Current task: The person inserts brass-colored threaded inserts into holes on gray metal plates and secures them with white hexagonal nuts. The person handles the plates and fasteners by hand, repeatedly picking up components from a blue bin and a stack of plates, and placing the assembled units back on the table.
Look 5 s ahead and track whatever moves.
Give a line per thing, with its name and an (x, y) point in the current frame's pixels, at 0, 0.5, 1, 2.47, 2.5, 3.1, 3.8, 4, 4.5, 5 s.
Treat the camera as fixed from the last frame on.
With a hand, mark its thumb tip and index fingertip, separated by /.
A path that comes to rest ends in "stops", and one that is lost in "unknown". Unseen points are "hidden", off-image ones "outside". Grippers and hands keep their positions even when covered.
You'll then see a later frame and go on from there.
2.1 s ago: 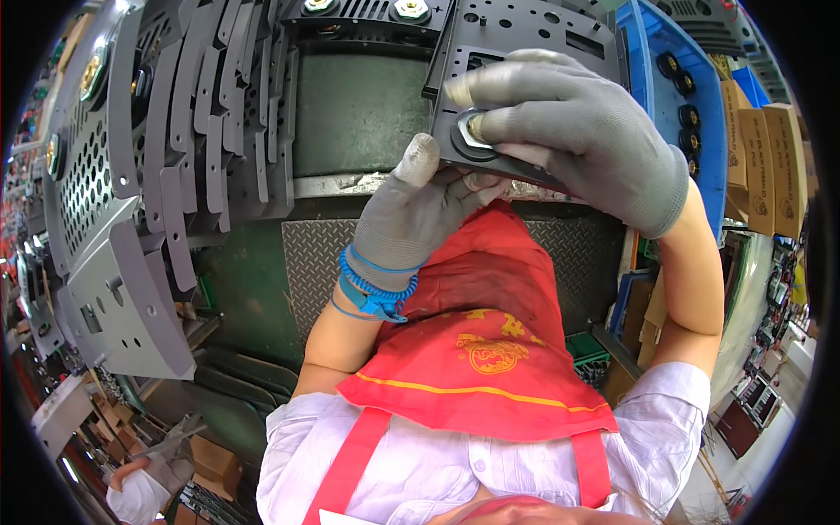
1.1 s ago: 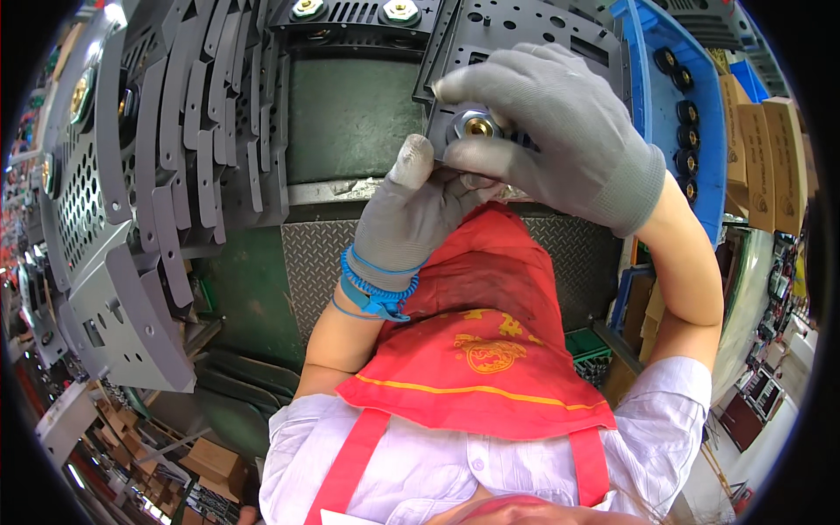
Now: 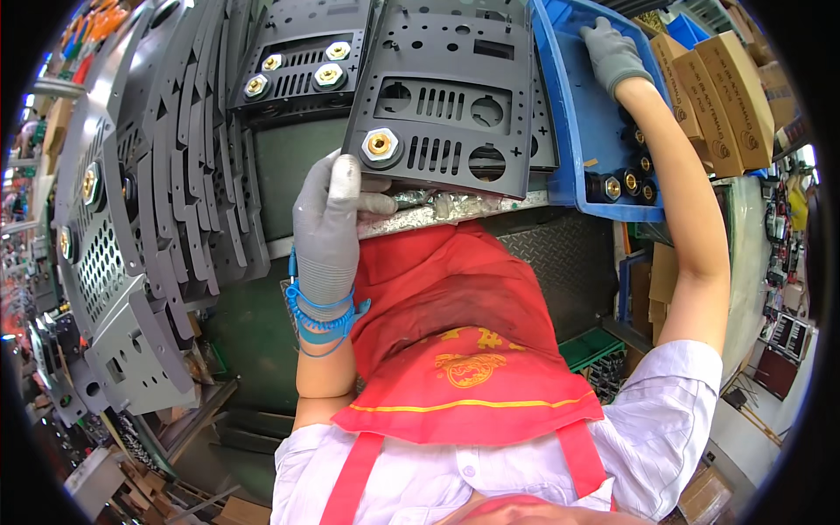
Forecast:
gray perforated metal plate: (446, 85) (436, 95) (406, 159) (406, 159) (406, 159) (406, 159) (406, 159) (406, 159) (406, 159) (420, 175)
silver hex nut with black washer: (381, 144) (376, 164) (374, 174) hidden hidden hidden hidden hidden hidden (353, 215)
black terminal with brass insert: hidden (604, 53) (470, 173) (356, 101) (356, 98) (341, 100) (346, 103) (353, 102) (347, 99) (307, 272)
silver hex nut with black washer: hidden hidden hidden (370, 96) (367, 94) (346, 91) (349, 98) (366, 95) (354, 92) (428, 133)
left hand: (341, 159)/(365, 159) (338, 155)/(346, 141) (396, 208)/(368, 166) (334, 122)/(358, 97) (329, 125)/(355, 96) (320, 113)/(353, 98) (325, 111)/(359, 102) (331, 114)/(363, 97) (319, 110)/(356, 92) (275, 293)/(307, 239)
right hand: (608, 52)/(587, 30) (595, 76)/(587, 30) (481, 201)/(446, 119) (363, 110)/(344, 77) (377, 80)/(358, 46) (360, 112)/(362, 86) (368, 118)/(360, 93) (374, 114)/(373, 87) (369, 123)/(366, 91) (437, 149)/(435, 135)

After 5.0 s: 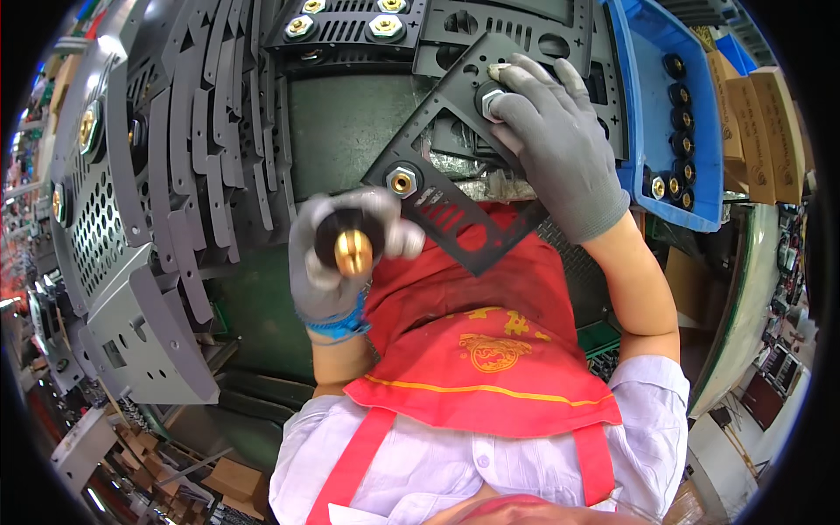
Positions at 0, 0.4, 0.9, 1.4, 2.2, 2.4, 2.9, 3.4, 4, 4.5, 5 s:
gray perforated metal plate: (483, 147) (479, 141) (485, 147) (494, 136) (505, 143) (506, 141) (517, 144) (500, 122) outside outside outside
silver hex nut with black washer: (402, 181) (396, 178) (393, 188) (399, 165) (418, 166) (419, 168) (430, 170) (405, 161) (312, 5) outside outside
black terminal with brass insert: (350, 243) (464, 233) (485, 253) (493, 251) (509, 248) (514, 247) (522, 255) (466, 128) (388, 4) outside outside
silver hex nut with black washer: (493, 104) (490, 99) (498, 93) (486, 238) (508, 247) (513, 248) (522, 255) (516, 238) (388, 4) outside outside
left hand: (310, 265)/(354, 204) (431, 238)/(465, 222) (440, 269)/(474, 235) (463, 260)/(496, 219) (488, 273)/(518, 235) (491, 272)/(517, 236) (498, 277)/(525, 240) (516, 265)/(515, 224) (393, 44)/(361, 30) (379, 50)/(367, 39) (540, 103)/(552, 2)
right hand: (500, 122)/(502, 107) (497, 122)/(498, 101) (509, 125)/(513, 104) (523, 271)/(505, 242) (529, 291)/(523, 254) (542, 289)/(537, 253) (535, 338)/(581, 266) (549, 266)/(530, 253) outside outside (694, 90)/(683, 66)

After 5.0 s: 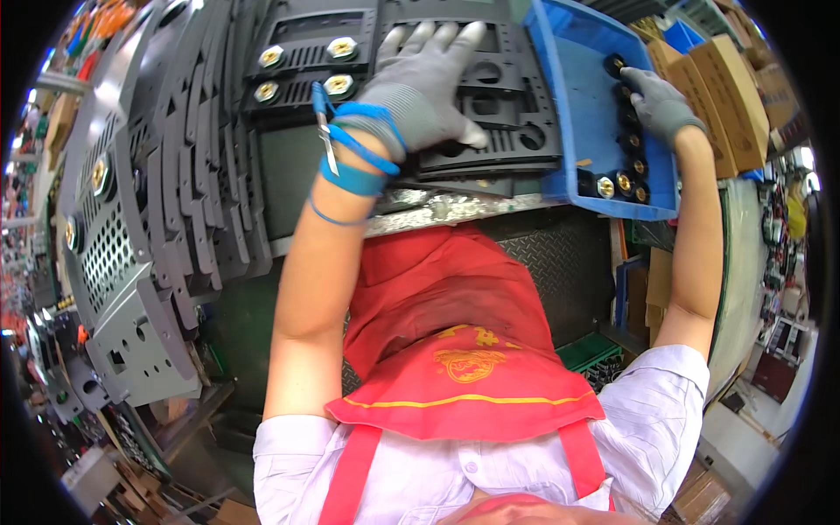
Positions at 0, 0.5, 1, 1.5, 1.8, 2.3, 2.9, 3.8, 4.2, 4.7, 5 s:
gray perforated metal plate: (446, 52) (451, 80) (457, 93) (447, 96) (447, 96) (447, 96) (447, 96) (448, 142) (453, 139) (448, 138) (448, 134)
black terminal with brass insert: hidden hidden (617, 91) (467, 244) (422, 251) (410, 257) (408, 240) (411, 212) (415, 204) (407, 197) (402, 191)
silver hex nut with black washer: hidden hidden hidden (485, 235) (461, 245) (421, 261) (416, 236) (437, 172) (441, 176) (404, 197) (398, 192)
left hand: (474, 128)/(474, 32) (469, 171)/(505, 99) (506, 211)/(506, 162) (479, 290)/(457, 240) (415, 272)/(428, 249) (381, 279)/(410, 253) (372, 254)/(420, 220) (370, 231)/(408, 204) (378, 226)/(416, 199) (359, 208)/(405, 189) (360, 212)/(403, 188)
right hand: (637, 85)/(624, 64) (616, 90)/(617, 79) (608, 113)/(608, 71) (489, 261)/(479, 212) (459, 310)/(439, 313) (456, 240)/(451, 197) (433, 275)/(427, 240) (449, 194)/(443, 171) (453, 201)/(450, 177) (436, 215)/(417, 189) (427, 211)/(403, 183)

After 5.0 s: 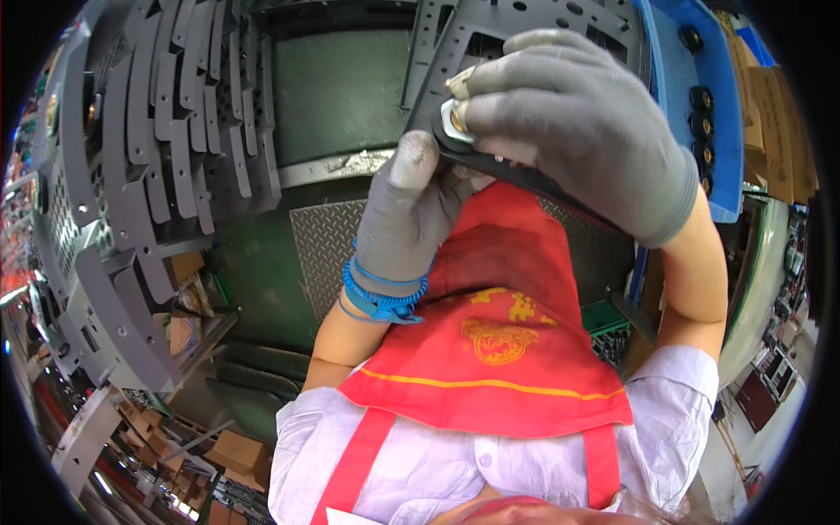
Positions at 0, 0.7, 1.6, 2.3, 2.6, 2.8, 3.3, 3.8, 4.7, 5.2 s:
gray perforated metal plate: (532, 59) (539, 75) (524, 72) (542, 56) stops
black terminal with brass insert: (459, 119) (470, 125) (446, 95) stops
silver hex nut with black washer: (458, 119) (477, 124) (446, 95) stops
black terminal with brass insert: (690, 38) (690, 38) (690, 38) (634, 126) (532, 184) (524, 191) (531, 203) (482, 212) (484, 228) (483, 223)
silver hex nut with black washer: hidden hidden hidden hidden hidden hidden hidden hidden (513, 247) (507, 231)
left hand: (405, 139)/(462, 116) (412, 141)/(464, 123) (374, 112)/(438, 126) (471, 224)/(476, 189) (520, 235)/(541, 207) (510, 253)/(518, 212) (517, 253)/(534, 217) (472, 243)/(490, 207) (452, 239)/(486, 208) (457, 225)/(529, 207)
right hand: (499, 149)/(477, 107) (487, 155)/(484, 122) (699, 28)/(694, 21) (632, 153)/(635, 66) (551, 235)/(538, 127) (543, 248)/(520, 137) (599, 203)/(547, 178) (522, 337)/(511, 345) (532, 280)/(542, 248) (523, 274)/(531, 241)

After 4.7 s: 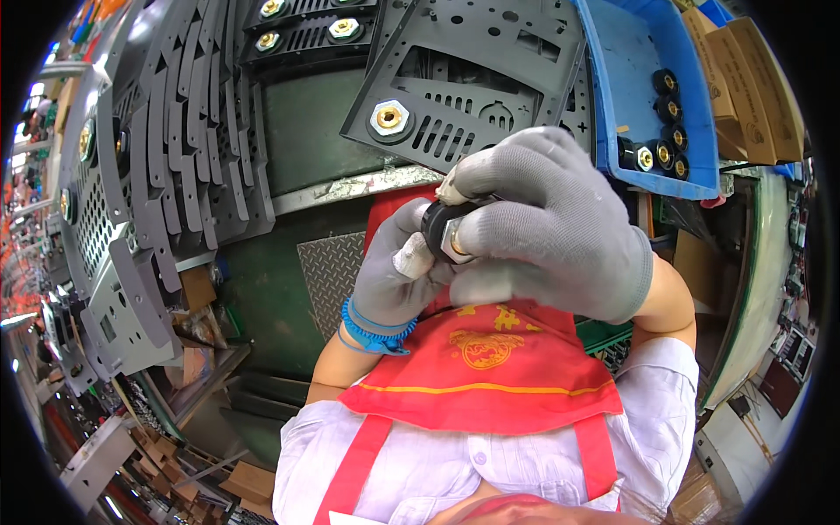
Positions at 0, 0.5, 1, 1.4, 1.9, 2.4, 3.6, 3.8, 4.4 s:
black terminal with brass insert: (444, 232) (444, 228) (478, 253) (479, 247) (492, 175) (486, 181) (486, 169) stops
silver hex nut with black washer: (457, 240) (456, 230) (492, 259) (490, 247) (504, 95) (499, 111) (485, 169) stops
left hand: (406, 240)/(443, 214) (406, 227)/(486, 210) (453, 240)/(493, 249) (441, 235)/(507, 232) (448, 187)/(489, 171) (448, 195)/(489, 169) (461, 190)/(486, 159) (463, 194)/(488, 167) (460, 196)/(487, 167)
right hand: (483, 271)/(478, 236) (480, 269)/(475, 234) (503, 294)/(512, 263) (496, 289)/(502, 248) (514, 120)/(520, 94) (511, 138)/(512, 109) (520, 196)/(505, 165) (501, 200)/(501, 164) (512, 178)/(514, 141)

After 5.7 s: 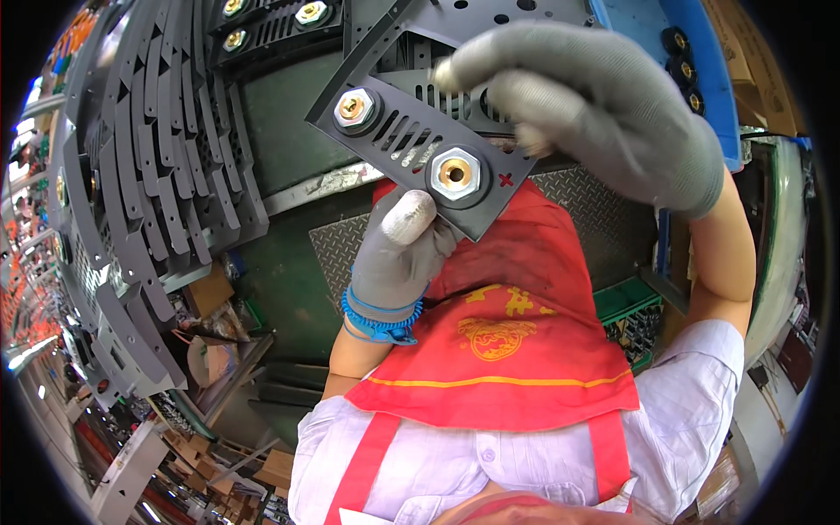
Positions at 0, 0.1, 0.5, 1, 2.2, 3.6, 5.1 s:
gray perforated metal plate: (459, 66) (462, 64) (468, 64) (470, 63) (469, 67) (379, 12) outside
black terminal with brass insert: (352, 108) (356, 107) (359, 101) (357, 99) (359, 102) (245, 82) outside
silver hex nut with black washer: (352, 108) (356, 107) (359, 101) (357, 99) (359, 102) (245, 82) outside
black terminal with brass insert: (455, 173) (462, 173) (457, 174) (455, 176) (449, 186) hidden outside
silver hex nut with black washer: (455, 175) (461, 175) (460, 174) (457, 178) (448, 187) (369, 117) outside
left hand: (411, 197)/(446, 146) (412, 197)/(451, 148) (416, 196)/(445, 147) (414, 202)/(442, 149) (401, 205)/(436, 150) (390, 162)/(421, 122) (457, 194)/(442, 186)
right hand: (514, 108)/(453, 90) (509, 114)/(449, 106) (505, 116)/(461, 105) (496, 168)/(454, 152) (477, 129)/(422, 121) (419, 138)/(357, 102) (677, 50)/(653, 5)

